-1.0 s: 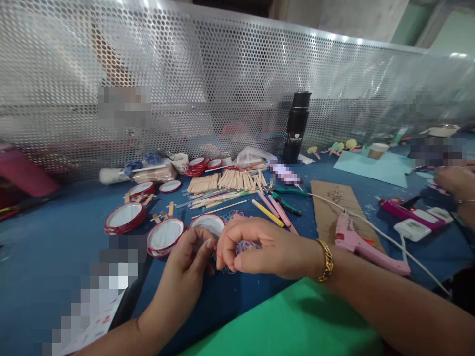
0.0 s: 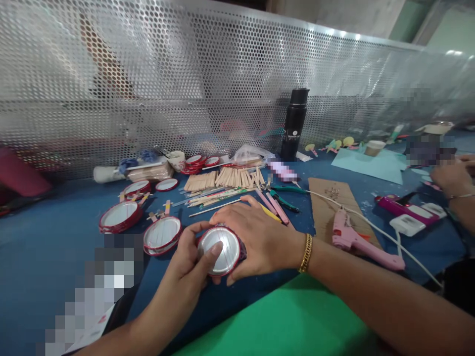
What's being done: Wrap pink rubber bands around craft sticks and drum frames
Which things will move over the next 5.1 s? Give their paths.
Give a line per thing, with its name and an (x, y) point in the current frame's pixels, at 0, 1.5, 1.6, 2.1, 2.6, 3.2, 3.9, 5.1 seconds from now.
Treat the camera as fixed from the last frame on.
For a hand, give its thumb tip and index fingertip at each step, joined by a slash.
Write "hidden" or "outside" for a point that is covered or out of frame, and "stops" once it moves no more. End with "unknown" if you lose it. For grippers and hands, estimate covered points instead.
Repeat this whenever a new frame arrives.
red-rimmed white drum frame: (220, 250) (208, 241) (208, 242) (211, 241) (212, 241) (215, 245) (211, 239) (226, 244)
thin pink rubber band: hidden hidden hidden hidden hidden (222, 232) hidden (230, 242)
left hand: (226, 243)/(215, 231) (213, 235)/(206, 232) (214, 235)/(207, 229) (216, 236)/(208, 219) (222, 240)/(209, 216) (221, 240)/(220, 231) (221, 246)/(215, 249) (227, 241)/(222, 254)
right hand: (224, 285)/(209, 230) (249, 200)/(246, 202) (250, 204)/(247, 207) (251, 212)/(253, 217) (252, 205)/(255, 211) (229, 229)/(230, 233) (219, 267)/(194, 275) (226, 288)/(213, 220)

